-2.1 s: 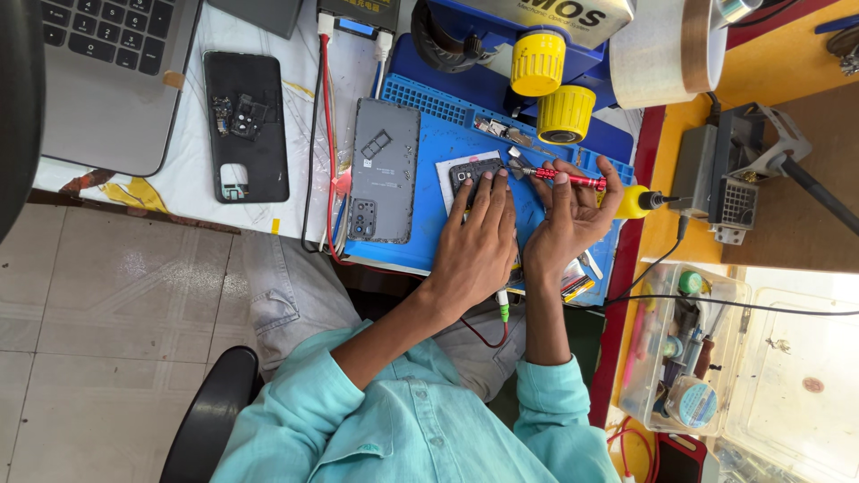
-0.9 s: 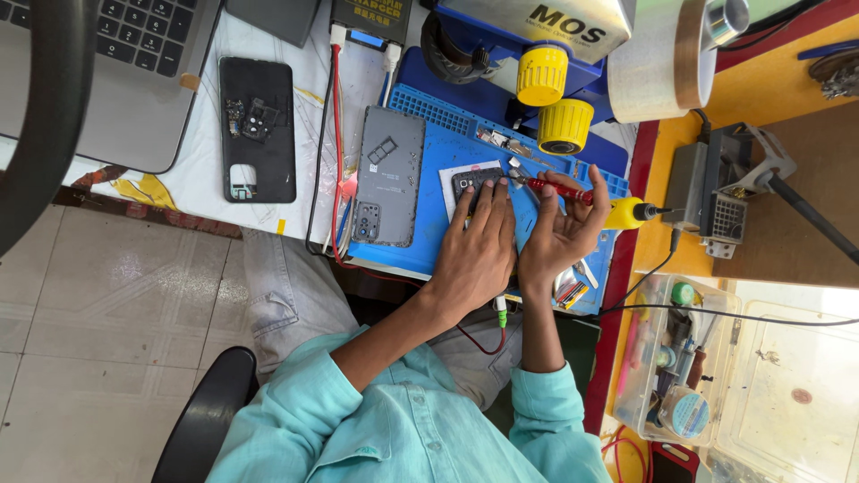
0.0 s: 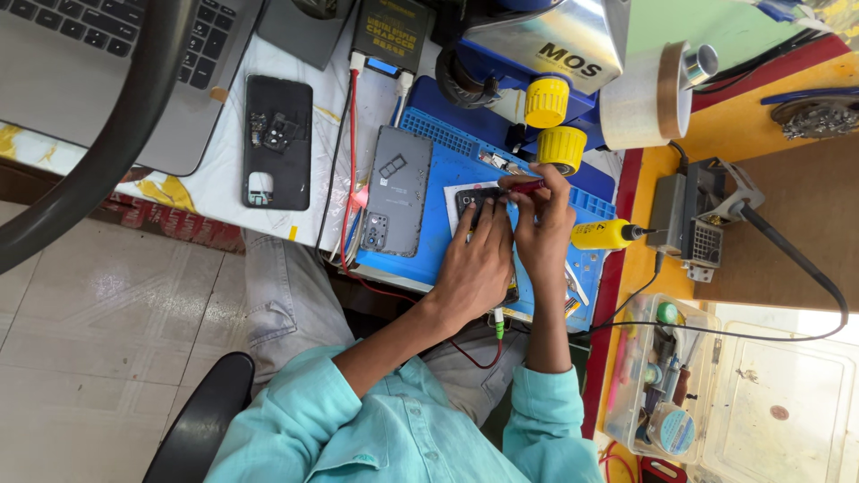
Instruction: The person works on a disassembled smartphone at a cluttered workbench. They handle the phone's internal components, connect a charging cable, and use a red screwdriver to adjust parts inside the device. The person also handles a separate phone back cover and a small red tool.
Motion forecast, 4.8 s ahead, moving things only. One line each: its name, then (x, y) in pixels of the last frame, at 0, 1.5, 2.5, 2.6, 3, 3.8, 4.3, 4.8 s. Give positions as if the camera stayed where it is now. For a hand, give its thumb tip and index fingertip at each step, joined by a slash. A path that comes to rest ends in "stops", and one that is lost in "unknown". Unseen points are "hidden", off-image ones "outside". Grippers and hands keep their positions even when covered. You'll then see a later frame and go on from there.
red precision screwdriver: (523, 186) (521, 179) (556, 283) (556, 295) (554, 305) (510, 192) (501, 186) (501, 187)
left hand: (507, 257)/(500, 216) (413, 208)/(418, 191) (463, 271)/(455, 258) (463, 277)/(451, 257) (464, 282)/(444, 257) (456, 195)/(469, 170) (446, 188)/(469, 168) (447, 189)/(462, 170)
right hand: (514, 190)/(538, 164) (506, 183)/(534, 154) (535, 273)/(605, 269) (534, 285)/(605, 282) (529, 299)/(598, 297) (504, 196)/(538, 173) (497, 191)/(520, 169) (500, 193)/(522, 169)

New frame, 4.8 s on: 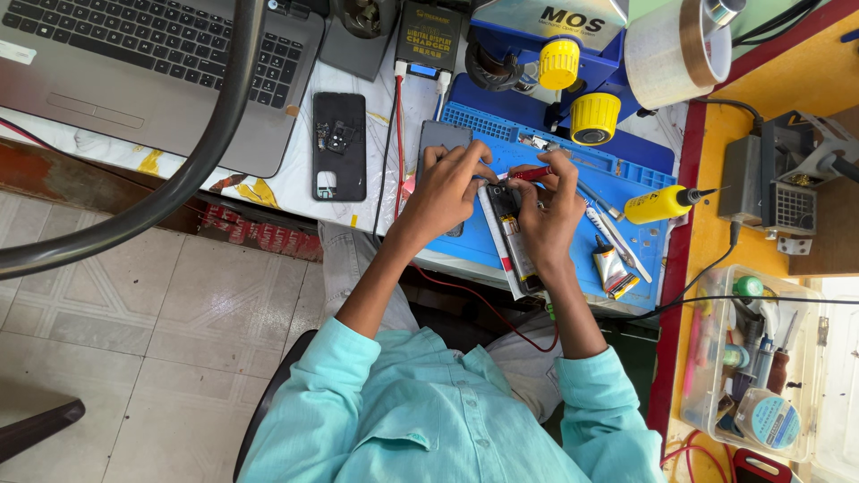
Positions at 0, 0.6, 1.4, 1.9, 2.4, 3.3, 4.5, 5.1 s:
red precision screwdriver: (526, 174) (527, 175) (533, 177) (559, 201) (539, 196) (533, 167) (541, 170) (544, 171)
left hand: (476, 182)/(487, 162) (474, 183)/(483, 164) (495, 189)/(492, 180) (496, 201)/(490, 198) (489, 192)/(493, 194) (479, 180)/(480, 174) stops
right hand: (528, 181)/(544, 153) (526, 181)/(546, 154) (528, 182)/(560, 158) (539, 202)/(592, 184) (534, 199)/(564, 177) (527, 174)/(552, 141) (529, 178)/(563, 150) (531, 178)/(568, 149)

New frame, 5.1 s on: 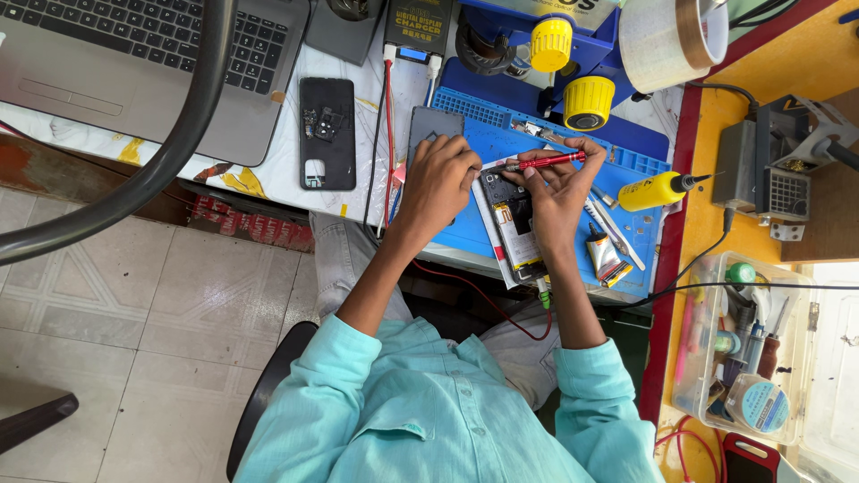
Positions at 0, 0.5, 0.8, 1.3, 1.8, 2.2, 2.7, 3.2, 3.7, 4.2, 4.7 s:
red precision screwdriver: (541, 162) (540, 163) (534, 164) (518, 166) (510, 164) (508, 162) (506, 157) (517, 148) (516, 154) (501, 157) (508, 155)
left hand: (479, 172)/(475, 171) (482, 172)/(478, 169) (482, 171)/(479, 169) (479, 172)/(480, 170) (479, 173)/(482, 171) (478, 173)/(482, 171) (478, 172)/(481, 170) (443, 168)/(444, 160) (450, 156)/(451, 151) (449, 160)/(451, 149) (464, 173)/(457, 162)
right hand: (528, 169)/(566, 140) (526, 171)/(563, 141) (522, 172)/(554, 141) (511, 172)/(530, 135) (507, 173)/(520, 132) (509, 173)/(518, 130) (500, 166)/(513, 127) (494, 157)/(516, 115) (493, 162)/(513, 124) (494, 169)/(499, 131) (495, 167)/(507, 131)

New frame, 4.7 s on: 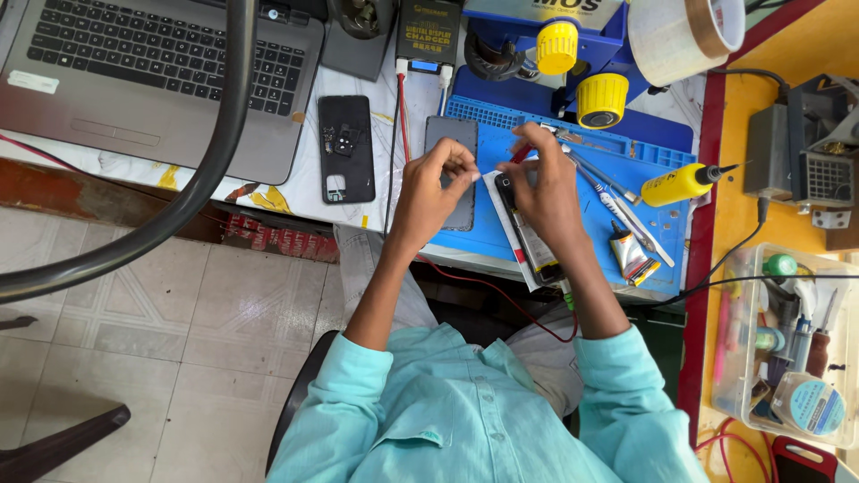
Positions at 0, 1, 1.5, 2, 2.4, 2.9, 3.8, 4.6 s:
red precision screwdriver: (521, 152) (524, 151) (568, 190) (559, 195) (546, 186) (534, 187) stops
left hand: (477, 172)/(469, 161) (489, 191)/(478, 173) (498, 198)/(482, 181) (506, 199)/(492, 183) (500, 200)/(500, 177) (483, 198)/(497, 177) (488, 199)/(496, 178) (490, 201)/(496, 178)
right hand: (508, 164)/(518, 128) (526, 164)/(533, 125) (546, 193)/(601, 168) (547, 196)/(587, 170) (535, 191)/(566, 156) (531, 192)/(550, 158) (532, 191)/(548, 162) (530, 193)/(542, 164)

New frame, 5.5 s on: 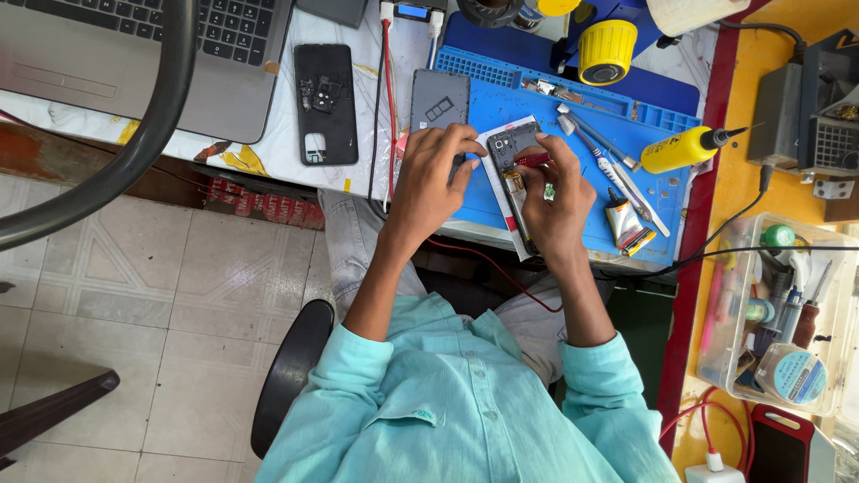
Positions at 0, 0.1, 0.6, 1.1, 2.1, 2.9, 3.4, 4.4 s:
left hand: (471, 163)/(473, 138) (470, 163)/(472, 139) (478, 169)/(480, 144) (485, 179)/(491, 148) (458, 154)/(460, 132) (456, 111)/(462, 101) (453, 108)/(468, 96) (462, 121)/(463, 105)
right hand: (533, 164)/(544, 134) (533, 165)/(545, 134) (533, 165)/(546, 134) (533, 164)/(545, 133) (524, 165)/(534, 130) (513, 162)/(534, 128) (513, 161)/(532, 123) (520, 159)/(522, 124)

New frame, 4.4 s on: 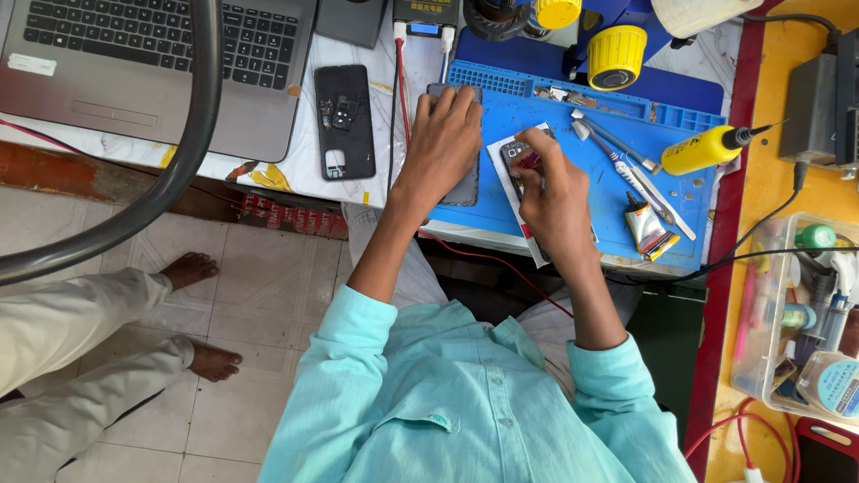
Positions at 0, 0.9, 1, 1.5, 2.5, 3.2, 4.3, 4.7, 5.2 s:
red precision screwdriver: (528, 161) (584, 178) (601, 196) (610, 217) (607, 167) (596, 149) (600, 157) (596, 156) (566, 150)
left hand: (472, 133)/(472, 118) (497, 192)/(478, 168) (502, 201)/(482, 176) (527, 212)/(508, 188) (547, 171)/(544, 144) (533, 159)/(544, 134) (517, 173)/(539, 157) (511, 164)/(523, 144) (458, 140)/(458, 128)
right hand: (529, 167)/(526, 134) (559, 178)/(614, 153) (570, 192)/(639, 176) (580, 212)/(646, 202) (588, 164)/(642, 147) (582, 150)/(623, 122) (578, 160)/(629, 132) (575, 161)/(618, 129) (566, 155)/(571, 119)

